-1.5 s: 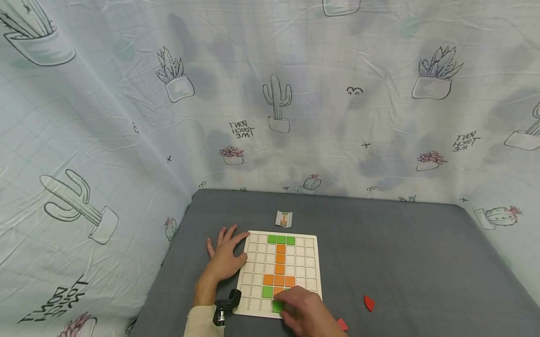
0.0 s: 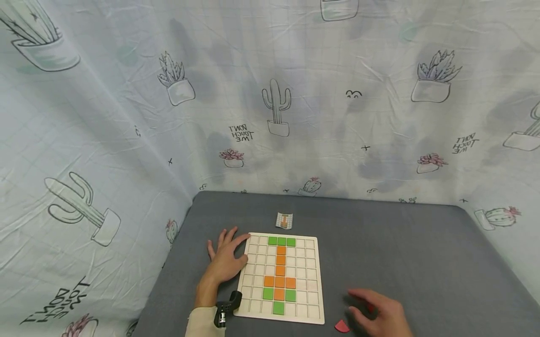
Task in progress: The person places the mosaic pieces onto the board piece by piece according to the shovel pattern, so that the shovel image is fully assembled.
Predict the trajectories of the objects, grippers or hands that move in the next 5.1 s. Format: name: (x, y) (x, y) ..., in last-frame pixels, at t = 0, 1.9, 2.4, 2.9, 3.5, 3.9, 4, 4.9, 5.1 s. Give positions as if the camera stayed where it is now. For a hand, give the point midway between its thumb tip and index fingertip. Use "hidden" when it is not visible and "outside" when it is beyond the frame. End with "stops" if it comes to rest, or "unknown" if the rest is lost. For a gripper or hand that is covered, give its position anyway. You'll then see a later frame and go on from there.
red quarter-circle mosaic piece: (370, 306) (369, 305) (369, 305) (360, 298) (321, 288) (299, 285) (297, 286) (270, 305) (268, 305)
right hand: (347, 305) (367, 309) (368, 309) (358, 303) (318, 293) (297, 289) (294, 290) (266, 310) (264, 313)

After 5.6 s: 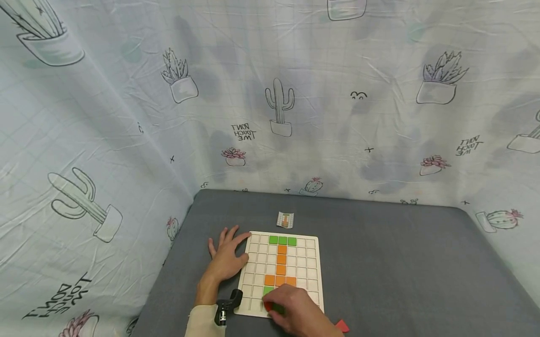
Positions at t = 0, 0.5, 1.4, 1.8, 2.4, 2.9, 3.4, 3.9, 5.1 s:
red quarter-circle mosaic piece: (343, 327) (343, 327) (343, 327) (343, 327) (343, 327) (343, 327) (340, 329) (341, 329) (322, 318)
right hand: (261, 314) (260, 312) (279, 307) (301, 304) (335, 316) (341, 325) (331, 327) (335, 329) (312, 321)

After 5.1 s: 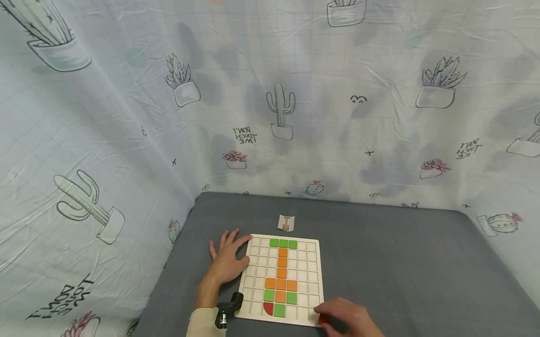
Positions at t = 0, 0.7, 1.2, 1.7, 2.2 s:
red quarter-circle mosaic piece: (324, 319) hidden hidden (290, 312) (290, 310)
right hand: (314, 322) (286, 325) (281, 324) (282, 319) (282, 317)

